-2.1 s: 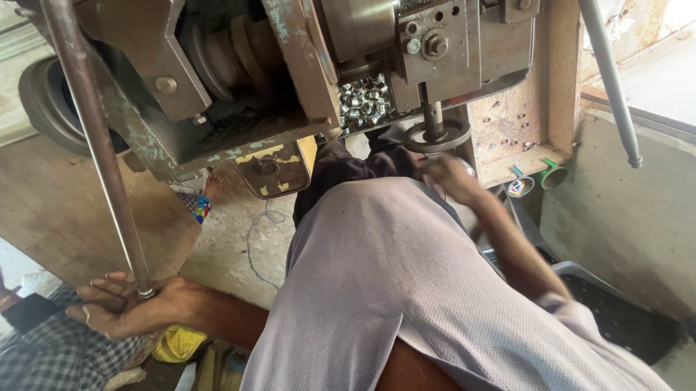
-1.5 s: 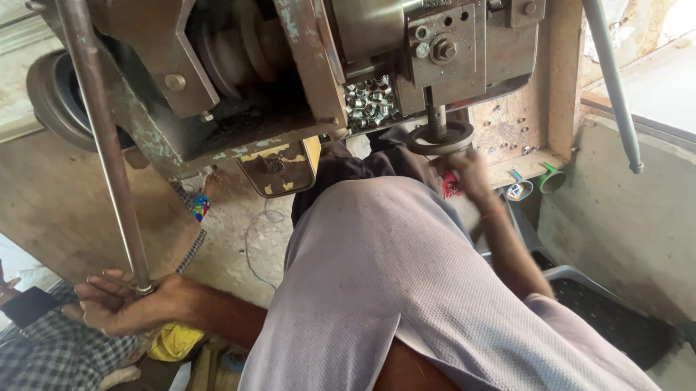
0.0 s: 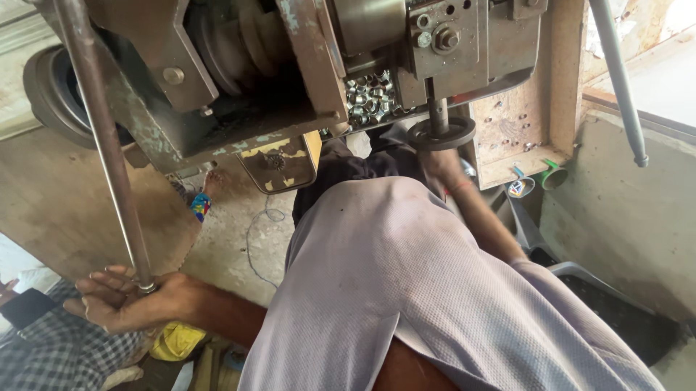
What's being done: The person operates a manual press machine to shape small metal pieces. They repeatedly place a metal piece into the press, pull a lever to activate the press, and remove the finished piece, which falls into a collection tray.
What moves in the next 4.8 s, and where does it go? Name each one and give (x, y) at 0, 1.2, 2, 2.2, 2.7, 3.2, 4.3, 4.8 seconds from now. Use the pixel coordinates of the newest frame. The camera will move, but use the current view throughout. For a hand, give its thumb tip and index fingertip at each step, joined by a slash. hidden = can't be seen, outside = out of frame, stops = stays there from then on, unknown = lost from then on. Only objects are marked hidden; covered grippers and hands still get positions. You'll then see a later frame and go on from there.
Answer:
left hand: (86, 308)/(64, 302) (82, 312)/(65, 308) (91, 310)/(69, 305) (89, 310)/(67, 306) (96, 310)/(78, 299) (82, 315)/(61, 308) (85, 309)/(63, 302) (92, 309)/(72, 295)
right hand: (417, 148)/(416, 141) (419, 143)/(416, 145) (481, 127)/(459, 156) (410, 143)/(413, 146) (429, 158)/(422, 147) (442, 145)/(432, 141) (411, 146)/(415, 149) (429, 162)/(425, 153)

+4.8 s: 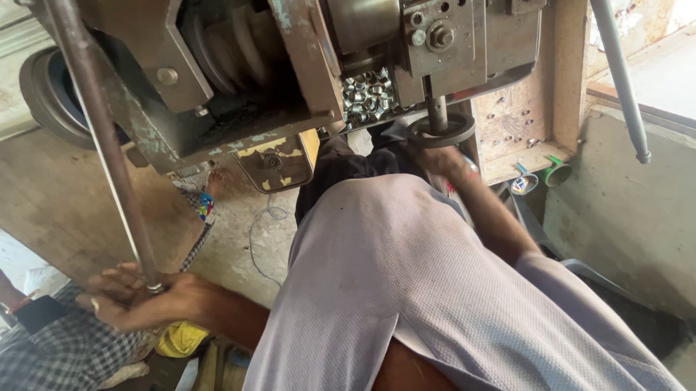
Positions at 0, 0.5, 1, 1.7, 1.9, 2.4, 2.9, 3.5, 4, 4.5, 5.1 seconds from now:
left hand: (98, 310)/(78, 296) (84, 316)/(67, 306) (86, 318)/(67, 309) (89, 314)/(70, 306) (89, 312)/(70, 303) (83, 314)/(66, 305) (85, 315)/(65, 309) (90, 309)/(67, 303) (89, 310)/(69, 297) (87, 311)/(69, 303) (91, 309)/(66, 304)
right hand: (432, 163)/(428, 153) (447, 145)/(439, 139) (494, 126)/(458, 142) (430, 134)/(425, 132) (450, 150)/(440, 154) (419, 154)/(419, 149) (439, 139)/(433, 149) (474, 130)/(457, 159) (439, 156)/(434, 160) (422, 153)/(420, 145) (484, 132)/(456, 150)

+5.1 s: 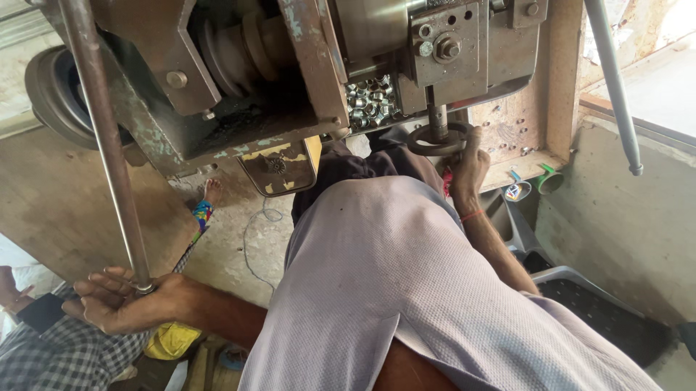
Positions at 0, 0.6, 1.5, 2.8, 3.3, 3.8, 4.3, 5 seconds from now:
left hand: (83, 307)/(57, 302) (86, 305)/(61, 298) (81, 309)/(60, 301) (85, 304)/(61, 299) (94, 305)/(74, 294) (80, 310)/(59, 304) stops
right hand: (481, 136)/(453, 154) (456, 137)/(438, 153) (417, 150)/(415, 145) (409, 149)/(409, 145) (424, 148)/(419, 139) (442, 145)/(437, 134) (485, 134)/(454, 146) (414, 142)/(415, 146)

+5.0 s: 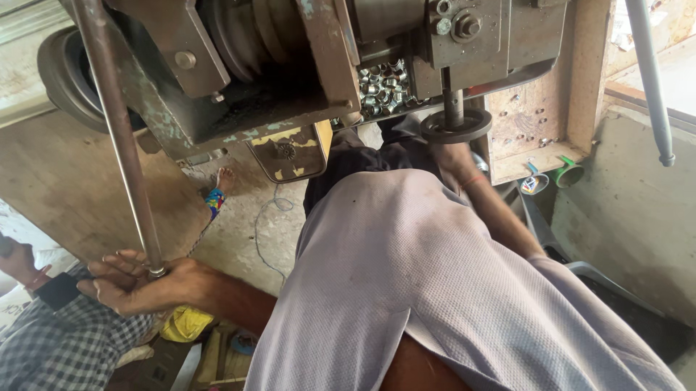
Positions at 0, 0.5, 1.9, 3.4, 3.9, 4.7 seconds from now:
long steel lever: (122, 135) (131, 134) (131, 130) (131, 133) (133, 136) (137, 140)
left hand: (99, 291)/(78, 282) (107, 289)/(98, 273) (109, 287)/(89, 279) (105, 291)/(87, 281) (110, 289)/(88, 279) (121, 288)/(103, 276)
right hand: (428, 132)/(429, 137) (445, 134)/(440, 127) (467, 131)/(455, 148) (482, 126)/(460, 145) (512, 119)/(477, 144) (445, 132)/(440, 126)

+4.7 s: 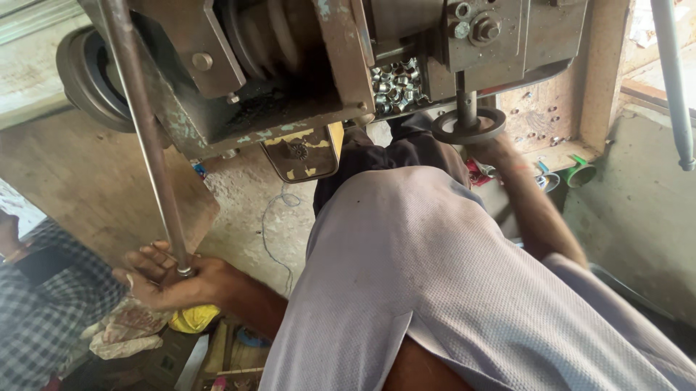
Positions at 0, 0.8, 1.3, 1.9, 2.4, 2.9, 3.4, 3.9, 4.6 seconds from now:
left hand: (129, 282)/(112, 270) (116, 284)/(95, 276) (117, 285)/(96, 274) (118, 283)/(99, 273) (114, 288)/(98, 274) (117, 284)/(95, 274) (119, 282)/(97, 272) (117, 284)/(97, 272) (111, 289)/(96, 273)
right hand: (454, 130)/(449, 124) (477, 127)/(459, 143) (532, 113)/(492, 140) (480, 140)/(470, 142) (441, 144)/(440, 138) (456, 133)/(452, 147) (534, 112)/(489, 124) (463, 126)/(463, 132) (443, 144)/(443, 150)

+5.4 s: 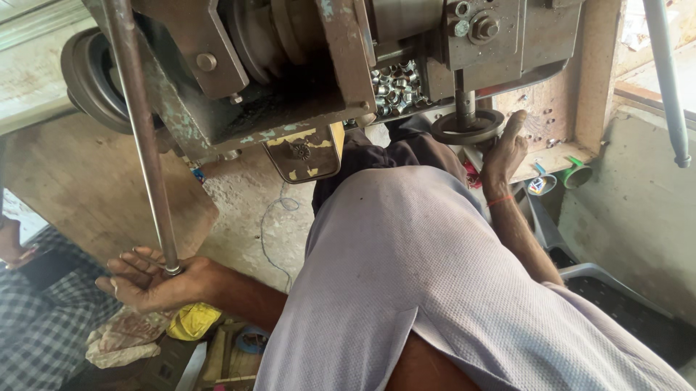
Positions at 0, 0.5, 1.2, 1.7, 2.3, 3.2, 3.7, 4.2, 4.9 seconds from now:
right hand: (525, 114)/(483, 128) (441, 139)/(441, 149) (445, 133)/(437, 125) (446, 141)/(448, 131) (523, 112)/(483, 126) (451, 136)/(439, 130) (466, 136)/(464, 127) (519, 120)/(483, 123) (431, 140)/(430, 139)

